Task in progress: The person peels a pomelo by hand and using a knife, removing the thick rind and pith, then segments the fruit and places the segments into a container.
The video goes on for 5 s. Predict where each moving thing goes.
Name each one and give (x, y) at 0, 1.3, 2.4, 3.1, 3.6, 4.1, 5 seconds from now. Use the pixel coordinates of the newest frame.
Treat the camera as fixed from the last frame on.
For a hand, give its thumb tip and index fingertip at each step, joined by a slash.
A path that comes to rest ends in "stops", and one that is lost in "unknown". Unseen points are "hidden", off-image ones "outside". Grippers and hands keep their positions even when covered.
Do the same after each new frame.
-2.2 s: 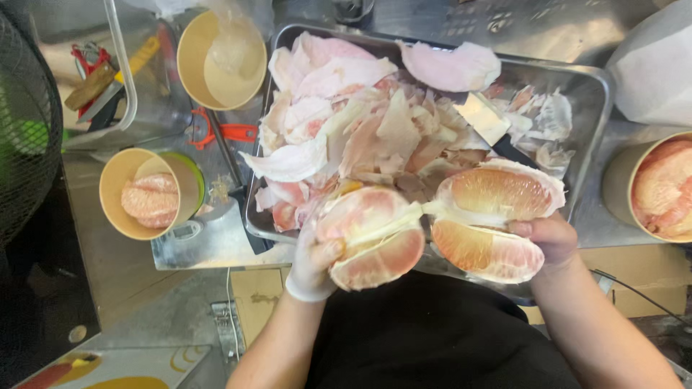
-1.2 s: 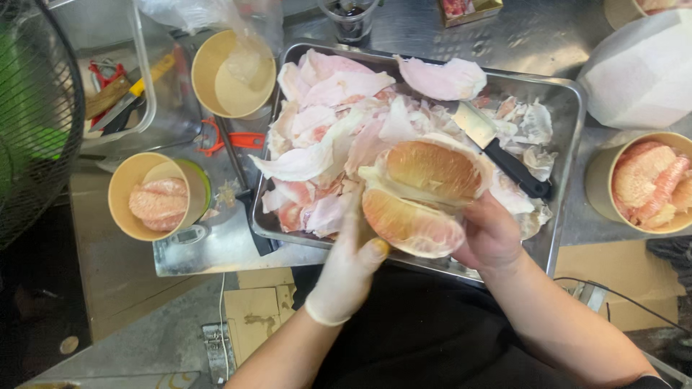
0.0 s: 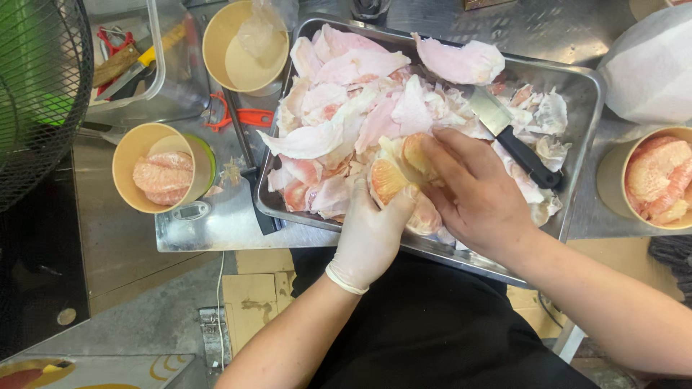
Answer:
pomelo chunk with exposed orange flesh: (402, 171) (418, 182) (413, 188) (362, 193) (323, 182) stops
pale orange pomelo segment: hidden (443, 175) (453, 171) (533, 175) (462, 169) (445, 165) (446, 169)
left hand: (411, 191)/(392, 163) (424, 211)/(388, 164) (411, 197)/(384, 146) (341, 201)/(324, 154) (435, 207)/(416, 172) (424, 186)/(425, 180) (427, 185)/(430, 183)
right hand: (427, 191)/(426, 146) (457, 153)/(436, 148) (458, 147)/(439, 146) (570, 144)/(533, 154) (486, 157)/(464, 155) (452, 169)/(450, 158) (453, 172)/(450, 162)

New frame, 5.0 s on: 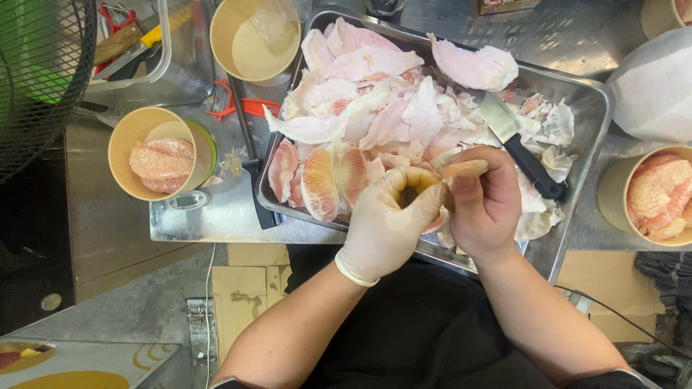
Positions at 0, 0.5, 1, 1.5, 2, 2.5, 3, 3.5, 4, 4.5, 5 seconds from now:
pale orange pomelo segment: (458, 175) (459, 167) (457, 162) (491, 148) (476, 153) (447, 159) (456, 164) (460, 166) (464, 172) (468, 164) (472, 149)
left hand: (439, 190)/(441, 189) (446, 196)/(437, 172) (440, 182)/(434, 178) (407, 172)/(409, 162) (459, 170)/(454, 167) (441, 182)/(439, 173) (443, 179)/(438, 181) (457, 194)/(450, 183) (453, 210)/(447, 179) (459, 197)/(449, 183) (466, 199)/(469, 200)
right hand: (465, 179)/(462, 169) (470, 165)/(461, 160) (458, 159)/(461, 153) (504, 136)/(493, 138) (480, 155)/(480, 147) (461, 151)/(447, 153) (458, 166)/(458, 158) (467, 163)/(457, 162) (477, 166)/(466, 165) (472, 159)/(470, 156) (489, 143)/(482, 144)

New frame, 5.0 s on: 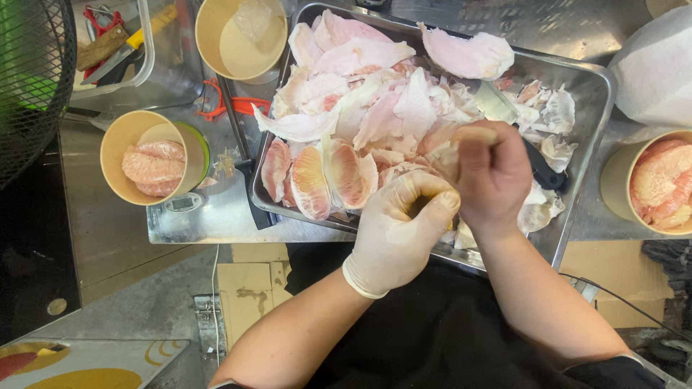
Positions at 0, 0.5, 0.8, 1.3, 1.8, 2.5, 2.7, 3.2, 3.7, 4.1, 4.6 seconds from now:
pale orange pomelo segment: (461, 146) (455, 153) (452, 158) (447, 166) (438, 194) (433, 213) (425, 215) (424, 210) (495, 151) (222, 131) (208, 126)
left hand: (454, 198)/(457, 198) (447, 203)/(456, 176) (445, 227)/(439, 204) (444, 240)/(481, 198) (435, 175)/(445, 161) (427, 227)/(460, 185) (416, 224)/(443, 186) (419, 171)/(438, 157) (386, 164)/(399, 114) (234, 261)/(225, 249) (206, 285)/(202, 269)
right hand: (477, 139)/(471, 140) (455, 143)/(423, 140) (452, 147)/(421, 153) (474, 158)/(445, 160) (478, 163)/(451, 166) (447, 166)/(418, 166) (444, 169)/(414, 167) (464, 186)/(437, 186) (512, 125)/(483, 148) (162, 137)/(203, 143) (158, 136)/(151, 122)

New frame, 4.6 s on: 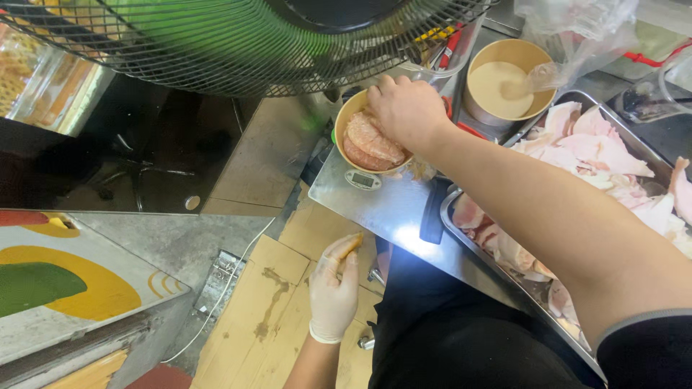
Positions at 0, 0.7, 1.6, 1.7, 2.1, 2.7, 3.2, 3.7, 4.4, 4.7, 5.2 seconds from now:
pomelo chunk with exposed orange flesh: (516, 253) (516, 253) (533, 237) (521, 228) (525, 241) (585, 277) (608, 288) (565, 304) (523, 372) (579, 338) (579, 365)
pale orange pomelo segment: (428, 129) (394, 113) (392, 106) stops
left hand: (353, 255)/(356, 239) (355, 261)/(359, 246) (532, 253)/(537, 206) (533, 241)/(532, 184) (539, 250)/(531, 192) (626, 276)/(654, 255) (648, 273)/(674, 259) (612, 247)/(636, 246) outside (633, 279)/(663, 252) (657, 308)/(665, 308)
right hand: (382, 111)/(383, 97) (403, 118)/(398, 103) outside (633, 324)/(638, 304) (606, 302)/(623, 267) (612, 293)/(631, 252) (631, 300)/(651, 261) (617, 319)/(615, 269) (586, 370)/(554, 313) (637, 345)/(616, 286) (622, 363)/(592, 321)

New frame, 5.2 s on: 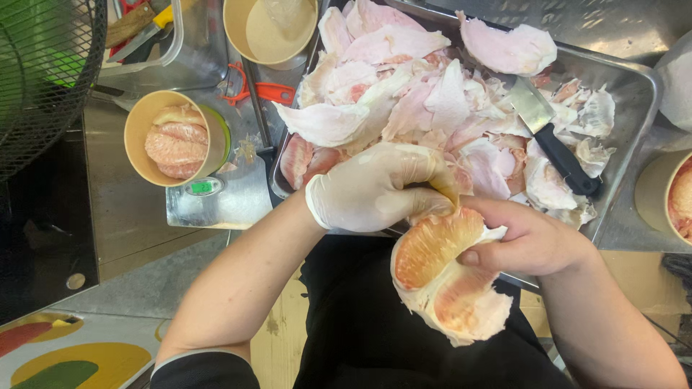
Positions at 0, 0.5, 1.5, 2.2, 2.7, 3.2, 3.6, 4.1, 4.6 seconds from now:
pomelo chunk with exposed orange flesh: (449, 272) (464, 308) (437, 198) (407, 203) (398, 195) (395, 195) (400, 198) (395, 200) (401, 207)
black-handled knife: (543, 131) (543, 131) (543, 131) (531, 128) (545, 176) (519, 213) (521, 216) (517, 209) (563, 163)
left hand: (437, 208)/(446, 203) (443, 112)/(441, 106) (435, 231)/(408, 158) (405, 225)/(379, 148) (384, 195)/(374, 141) (397, 200)/(373, 144) (404, 208)/(378, 149) (396, 205)/(373, 150) (393, 209)/(382, 155)
right hand: (473, 257)/(440, 227) (479, 295)/(426, 254) (446, 200)/(470, 137) (527, 155)/(547, 100) (559, 214)/(561, 160) (536, 253)/(526, 200) (535, 256)/(528, 205) (526, 246)/(521, 196) (561, 197)/(571, 156)

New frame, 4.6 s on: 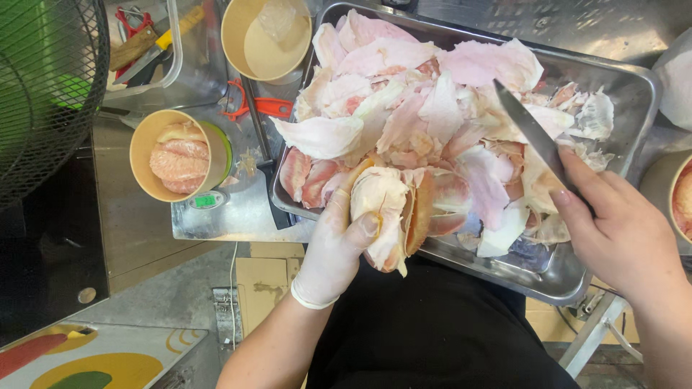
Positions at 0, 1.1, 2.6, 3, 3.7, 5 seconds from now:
pomelo chunk with exposed orange flesh: (389, 214) (412, 232) (375, 210) (398, 198) (420, 217) (406, 244)
left hand: (377, 217)/(371, 162) (411, 246)/(396, 177) (312, 243)/(361, 167) (370, 226)/(360, 156) (398, 239)/(395, 166) (357, 286)/(374, 181)
right hand: (556, 197)/(565, 155) (451, 213)/(445, 191) (495, 158)/(505, 158) (468, 193)/(505, 121) (461, 172)/(450, 159) (514, 162)/(469, 159)

